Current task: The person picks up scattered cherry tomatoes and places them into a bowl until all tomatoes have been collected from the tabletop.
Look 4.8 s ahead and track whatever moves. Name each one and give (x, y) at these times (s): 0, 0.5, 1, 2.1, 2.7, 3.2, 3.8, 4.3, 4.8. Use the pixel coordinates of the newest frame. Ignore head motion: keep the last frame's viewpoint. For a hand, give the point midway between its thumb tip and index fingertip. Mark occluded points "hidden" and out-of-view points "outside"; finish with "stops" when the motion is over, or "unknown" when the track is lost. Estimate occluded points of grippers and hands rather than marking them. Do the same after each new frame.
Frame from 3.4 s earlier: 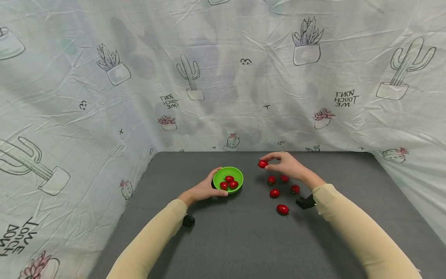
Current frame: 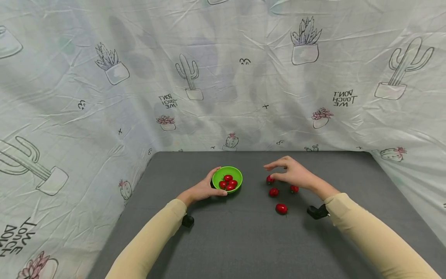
right hand: (266, 173) (277, 172) (288, 175) (296, 184) (294, 188) (292, 190) (293, 191) (294, 191) (292, 184)

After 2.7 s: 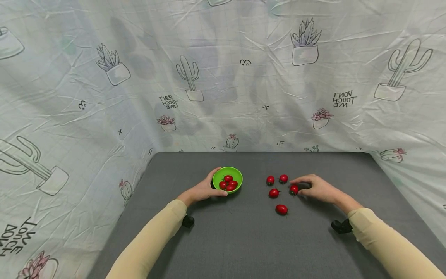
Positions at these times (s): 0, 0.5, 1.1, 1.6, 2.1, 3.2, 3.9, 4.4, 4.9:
red cherry tomato: (294, 189) (294, 189) (295, 190) (295, 190) (294, 184) (259, 170) (240, 170) (234, 170) (233, 177)
right hand: (294, 189) (292, 190) (294, 192) (294, 192) (292, 184) (257, 171) (237, 171) (231, 171) (230, 173)

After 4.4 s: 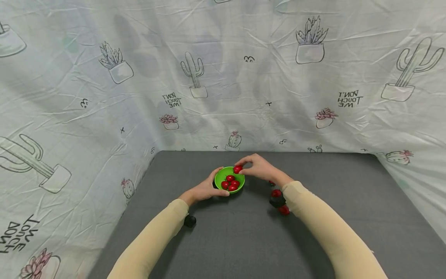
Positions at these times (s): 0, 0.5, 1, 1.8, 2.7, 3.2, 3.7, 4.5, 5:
right hand: (235, 170) (233, 171) (239, 169) (257, 168) (278, 166) (284, 170) (285, 173) stops

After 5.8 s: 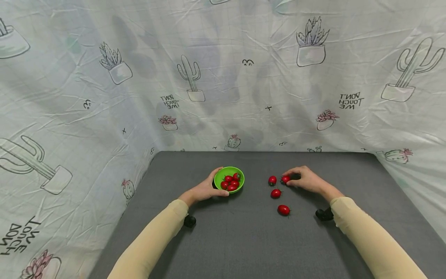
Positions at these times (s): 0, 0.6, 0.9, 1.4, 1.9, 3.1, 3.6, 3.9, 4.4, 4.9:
red cherry tomato: (286, 179) (281, 175) (275, 170) (262, 166) (248, 163) (231, 165) (231, 172) stops
right hand: (284, 180) (279, 175) (273, 172) (260, 168) (245, 165) (228, 167) (231, 166) (237, 165) (257, 167) (271, 174)

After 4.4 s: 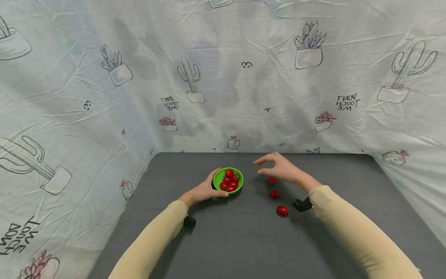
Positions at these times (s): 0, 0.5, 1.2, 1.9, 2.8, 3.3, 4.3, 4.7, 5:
red cherry tomato: (282, 211) (282, 211) (282, 211) (282, 211) (280, 209) (280, 209) (282, 206) (281, 199) (279, 192)
right hand: (255, 169) (268, 176) (283, 199) (282, 212) (279, 212) (279, 211) (279, 208) (279, 201) (277, 193)

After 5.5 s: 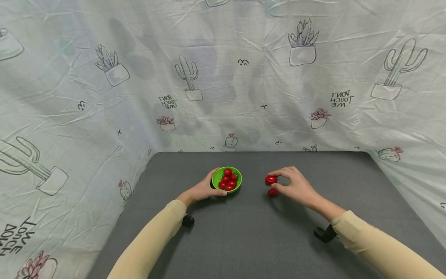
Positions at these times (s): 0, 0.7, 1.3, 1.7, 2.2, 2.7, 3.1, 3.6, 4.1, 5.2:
red cherry tomato: (271, 179) (259, 169) (248, 166) (242, 166) (234, 165) (230, 166) (229, 167) (227, 171) (226, 175) (224, 179)
right hand: (269, 182) (256, 171) (246, 168) (239, 167) (231, 166) (227, 168) (226, 169) (224, 173) stops

